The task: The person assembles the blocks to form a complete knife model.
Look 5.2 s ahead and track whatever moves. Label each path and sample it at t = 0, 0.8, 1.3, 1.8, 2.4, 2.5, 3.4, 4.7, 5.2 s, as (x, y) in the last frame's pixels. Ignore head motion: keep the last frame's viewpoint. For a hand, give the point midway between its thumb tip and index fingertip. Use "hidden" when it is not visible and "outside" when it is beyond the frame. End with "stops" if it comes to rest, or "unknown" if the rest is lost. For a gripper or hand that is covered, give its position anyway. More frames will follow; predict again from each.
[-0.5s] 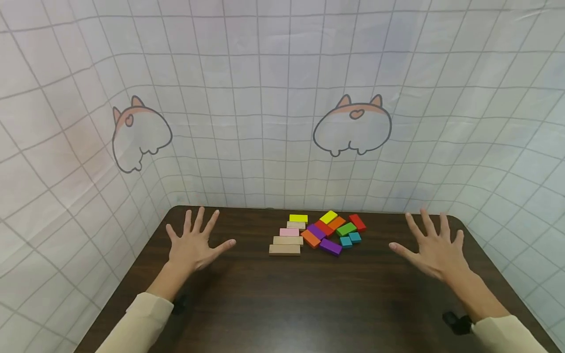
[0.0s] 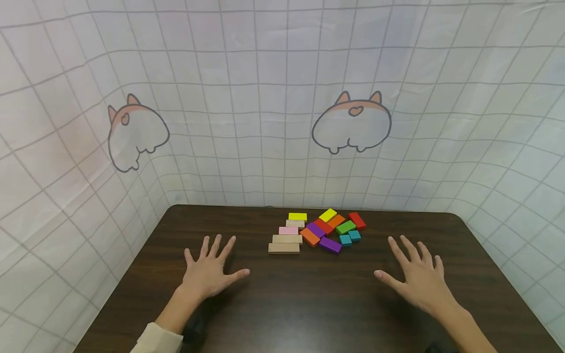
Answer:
long plain wooden block: (283, 247) (283, 247) (283, 247) (284, 248) (278, 252) (276, 252) (274, 254) stops
long plain wooden block: (287, 238) (287, 238) (287, 238) (287, 238) (288, 239) (288, 239) (292, 242) (308, 261) (303, 258)
left hand: (242, 249) (258, 249) (267, 246) (272, 245) (266, 250) (265, 251) (263, 252) stops
right hand: (378, 249) (335, 248) (313, 243) (303, 238) (298, 237) (298, 237) (301, 243) (318, 257) (313, 257)

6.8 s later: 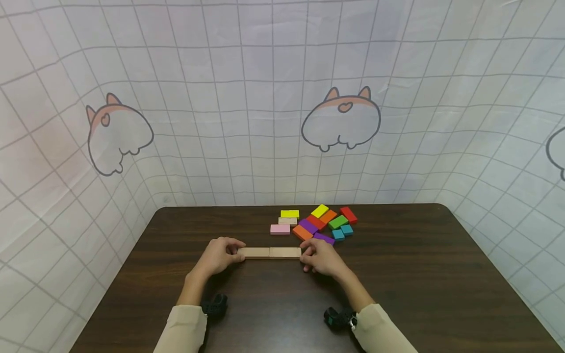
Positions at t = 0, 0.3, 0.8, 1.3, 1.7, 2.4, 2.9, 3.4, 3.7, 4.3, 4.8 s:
purple block: (324, 239) (324, 239) (324, 239) (324, 239) (324, 239) (323, 241) (323, 250) (321, 254) (320, 253) (310, 253) (308, 252)
right hand: (298, 250) (295, 251) (294, 249) (305, 243) (325, 236) (322, 239) (324, 245) (323, 251) (322, 251) (312, 249) (310, 248)

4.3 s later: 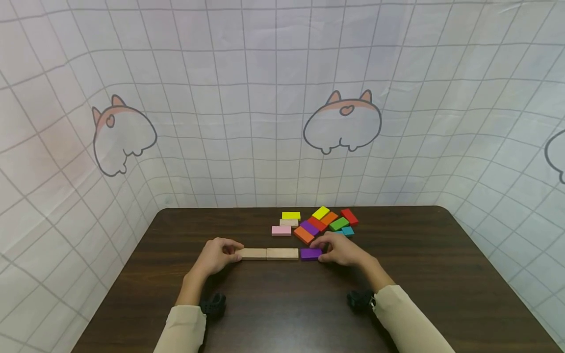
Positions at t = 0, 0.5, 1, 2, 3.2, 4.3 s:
right hand: (313, 250) (311, 250) (310, 250) (324, 234) (348, 214) (357, 219)

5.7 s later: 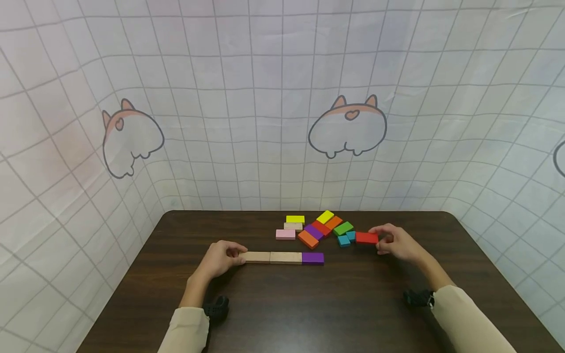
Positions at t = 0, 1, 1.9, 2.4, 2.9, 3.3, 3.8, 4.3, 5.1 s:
red block: (366, 238) (344, 257) (338, 259) (335, 258) stops
right hand: (369, 237) (347, 254) (342, 256) (338, 255) (336, 255) (334, 254) (334, 254) (334, 253) (354, 220)

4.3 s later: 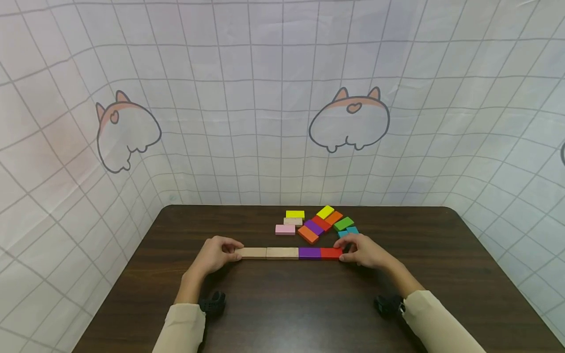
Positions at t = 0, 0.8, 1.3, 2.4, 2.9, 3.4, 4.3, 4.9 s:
green block: (344, 224) (344, 224) (344, 224) (344, 225) (350, 223) (360, 225) (367, 253) (363, 255)
right hand: (334, 249) (354, 216) (348, 216) (349, 222) (354, 220) (364, 224) (371, 250) (366, 251)

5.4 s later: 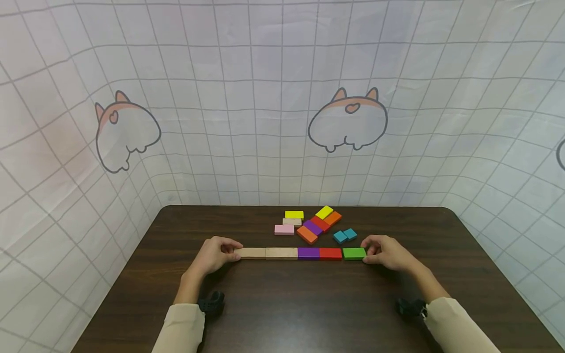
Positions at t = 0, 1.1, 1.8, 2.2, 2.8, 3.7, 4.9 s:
right hand: (359, 251) (356, 251) (356, 250) (357, 248) (350, 221) (338, 213) (338, 219)

